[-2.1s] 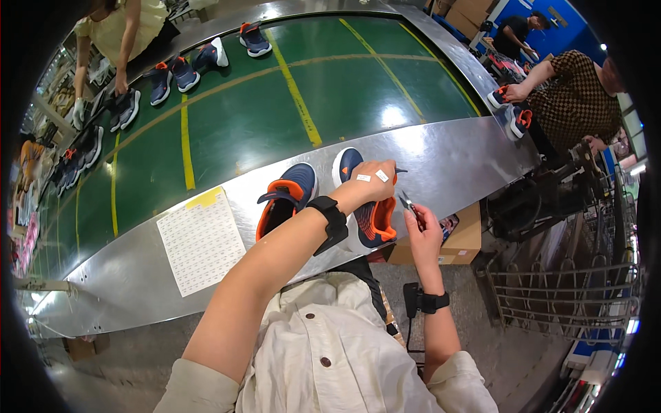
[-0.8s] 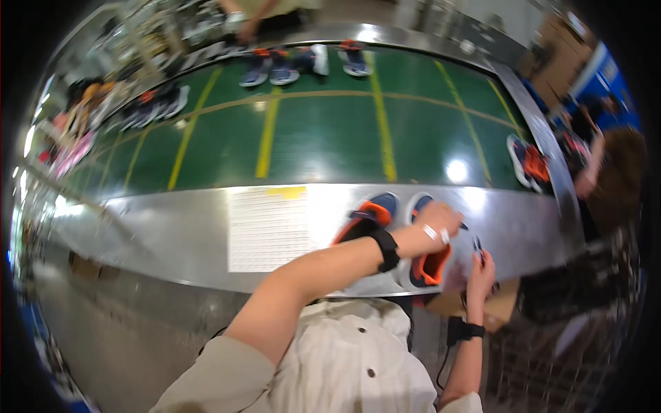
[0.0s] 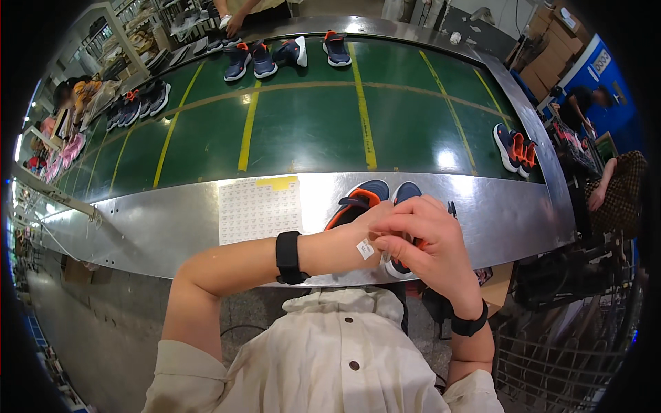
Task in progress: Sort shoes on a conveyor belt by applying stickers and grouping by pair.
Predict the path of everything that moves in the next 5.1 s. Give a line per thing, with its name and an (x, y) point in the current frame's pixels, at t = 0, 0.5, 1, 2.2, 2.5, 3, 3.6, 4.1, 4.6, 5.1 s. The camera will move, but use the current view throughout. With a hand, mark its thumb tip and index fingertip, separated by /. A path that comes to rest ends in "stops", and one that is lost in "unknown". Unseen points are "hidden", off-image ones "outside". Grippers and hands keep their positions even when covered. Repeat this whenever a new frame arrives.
navy and orange sneaker: (357, 203) (357, 203) (371, 213) (384, 208) (388, 208) (388, 207) (388, 208) (410, 215) (386, 184) (391, 59)
navy and orange sneaker: (406, 204) (406, 204) (406, 204) (406, 204) (406, 204) (406, 204) (406, 204) (406, 204) (424, 157) (410, 73)
red and black thread snips: (451, 210) (451, 210) (451, 210) (451, 210) (451, 210) (451, 210) (451, 210) (451, 210) (461, 225) (455, 235)
small white sticker: (377, 234) (372, 232) (368, 231) hidden hidden hidden hidden (406, 231) hidden hidden
small white sticker: (365, 249) (365, 254) (327, 227) (335, 245) (333, 243) (334, 243) (337, 241) (349, 210) (383, 160) (407, 45)
left hand: (411, 252)/(426, 235) (381, 256)/(381, 246) (352, 219)/(342, 217) (376, 232)/(370, 236) (376, 230)/(372, 235) (377, 230)/(374, 236) (378, 228)/(369, 235) (392, 206)/(404, 182) (395, 158)/(397, 157) (415, 42)/(412, 41)
right hand: (383, 243)/(383, 231) (384, 247)/(388, 243) (369, 228)/(373, 226) (379, 227)/(381, 222) (381, 228)/(383, 225) (382, 229)/(385, 227) (388, 224)/(386, 222) (447, 255)/(452, 244) (465, 236)/(470, 224) (457, 253)/(457, 243)

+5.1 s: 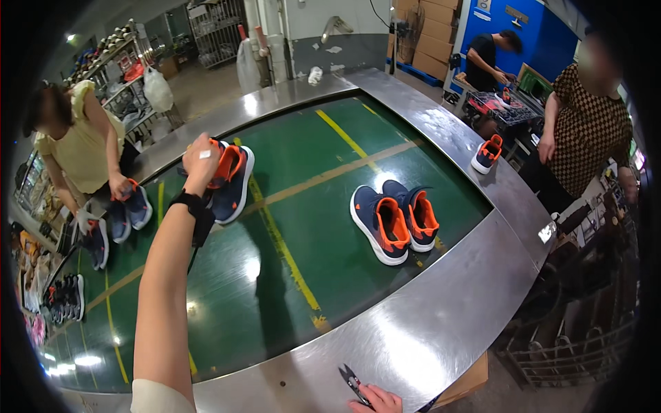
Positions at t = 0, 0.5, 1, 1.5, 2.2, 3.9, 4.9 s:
navy and orange sneaker: (214, 170) (197, 168) stops
navy and orange sneaker: (233, 183) (220, 175) stops
navy and orange sneaker: (379, 224) (366, 218) (259, 351) (243, 404) outside (259, 402) (264, 394)
navy and orange sneaker: (414, 215) (405, 214) (310, 347) (293, 412) (293, 403) (325, 389) (330, 379)
red and black thread snips: (355, 386) (348, 374) (350, 372) (359, 369) (375, 375) stops
small white sticker: (205, 154) (386, 251) (245, 354) outside (252, 395) (189, 404) outside
left hand: (211, 143)/(210, 141) (415, 253)/(403, 237) (305, 363)/(292, 352) outside (293, 398)/(287, 380) (238, 401)/(223, 372) outside/(249, 412)
right hand: (359, 412)/(355, 403) (357, 409)/(354, 401) (358, 391)/(354, 385) (372, 386)/(368, 385) (323, 408)/(332, 391) (340, 399)/(340, 386) outside

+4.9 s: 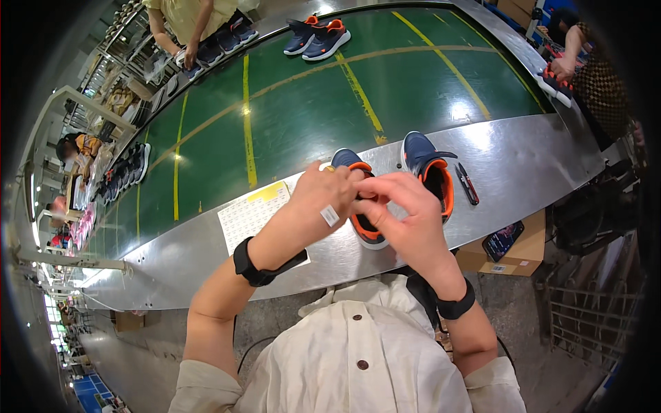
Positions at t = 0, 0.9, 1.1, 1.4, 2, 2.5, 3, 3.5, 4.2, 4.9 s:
navy and orange sneaker: (357, 191) (357, 191) (356, 188) (358, 191) (357, 189) (356, 188) (359, 192) (360, 188) (425, 87) (368, 18)
navy and orange sneaker: (429, 173) (429, 173) (429, 173) (429, 173) (429, 173) (429, 173) (429, 173) (429, 173) (432, 56) (391, 14)
small white sticker: (329, 215) (378, 209) hidden hidden hidden hidden hidden hidden hidden hidden
left hand: (349, 206)/(355, 186) (358, 201)/(333, 183) (351, 203)/(338, 195) (346, 211)/(342, 196) (349, 212)/(343, 196) (350, 213)/(344, 195) (356, 210)/(344, 195) (363, 209)/(349, 195) (344, 165)/(331, 152) (354, 163)/(338, 155)
right hand: (366, 206)/(364, 189) (382, 206)/(381, 205) (366, 209)/(369, 206) (367, 201)/(371, 202) (367, 207)/(371, 212) (365, 209)/(370, 207) (367, 210)/(365, 204) (376, 228)/(376, 202) (419, 58)/(415, 64) (427, 40)/(425, 29)

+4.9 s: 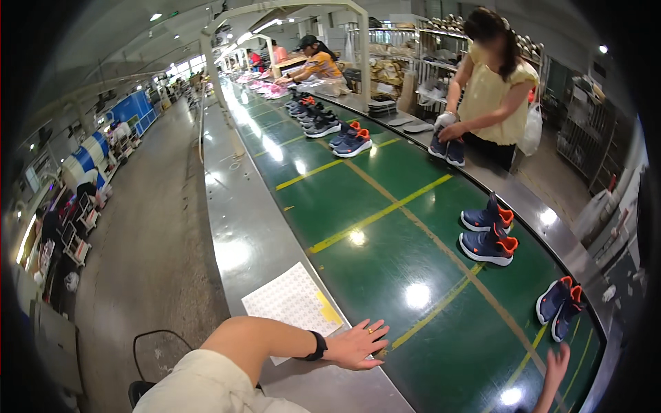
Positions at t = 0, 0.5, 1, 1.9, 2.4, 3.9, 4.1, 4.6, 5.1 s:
navy and orange sneaker: hidden hidden hidden (373, 407) outside outside stops
white sticker sheet: (292, 307) (292, 307) (292, 307) (292, 307) (292, 307) (290, 364) (272, 388) (276, 398) (287, 400)
left hand: (379, 361)/(385, 341) (386, 361)/(388, 343) (392, 363)/(392, 346) outside outside (315, 335)/(317, 327) (312, 373)/(316, 365) (318, 390)/(319, 386) (331, 392)/(333, 387)
right hand: (550, 355)/(563, 344) outside outside outside outside outside (317, 402)/(324, 397) (311, 409)/(313, 408) (321, 412)/(329, 412)

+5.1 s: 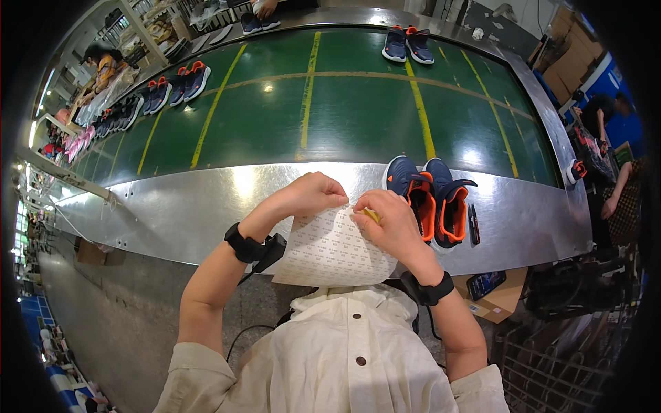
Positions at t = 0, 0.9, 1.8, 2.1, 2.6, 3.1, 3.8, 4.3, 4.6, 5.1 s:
navy and orange sneaker: (448, 203) (448, 203) (448, 203) (448, 203) (448, 203) (448, 203) (448, 203) (445, 205) (434, 212) (428, 218)
white sticker sheet: (333, 246) (325, 235) (351, 241) (353, 239) (353, 239) (353, 239) (353, 239) (358, 237) (342, 217) (332, 213)
small white sticker: (352, 210) hidden hidden hidden hidden hidden hidden hidden (395, 212) hidden
left hand: (345, 202)/(342, 203) (324, 182)/(320, 184) (357, 251)/(362, 228) (415, 207)/(387, 192) (397, 208)/(387, 186) (390, 211)/(390, 188) (399, 207)/(391, 189) (338, 237)/(342, 216) (330, 206)/(334, 186) (452, 210)/(453, 191)
right hand: (359, 215)/(362, 208) (404, 192)/(404, 190) (416, 218)/(415, 218) (411, 213)/(412, 213) (411, 215)/(413, 215) (407, 221)/(409, 216) (406, 211)/(409, 211) (453, 245)/(460, 232) (424, 252)/(434, 243) (421, 249)/(432, 243)

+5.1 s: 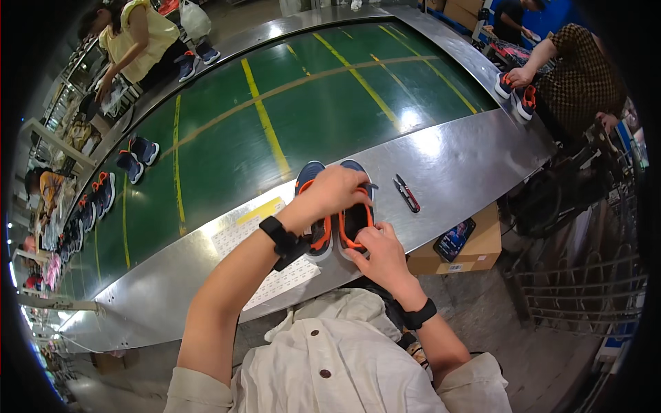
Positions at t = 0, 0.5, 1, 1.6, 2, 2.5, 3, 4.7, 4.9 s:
navy and orange sneaker: (313, 212) (313, 212) (307, 200) (305, 117) (304, 84) (305, 56) (305, 56) hidden hidden
navy and orange sneaker: (355, 213) (351, 208) hidden hidden hidden (328, 49) (328, 49) hidden hidden
pair of navy and orange sneakers: (515, 95) (515, 95) (515, 95) (515, 95) (515, 95) (515, 95) (515, 95) (317, 209) (325, 204)
left hand: (367, 198)/(360, 177) (362, 179)/(352, 171) (274, 251)/(272, 231) (264, 259)/(267, 242) (267, 269)/(271, 251) (245, 276)/(250, 258) (240, 268)/(245, 251) (300, 218)/(292, 194) (330, 197)/(319, 171)
right hand: (350, 253)/(360, 242) (353, 251)/(359, 238) (332, 243)/(328, 225) (340, 50)/(337, 45) unknown

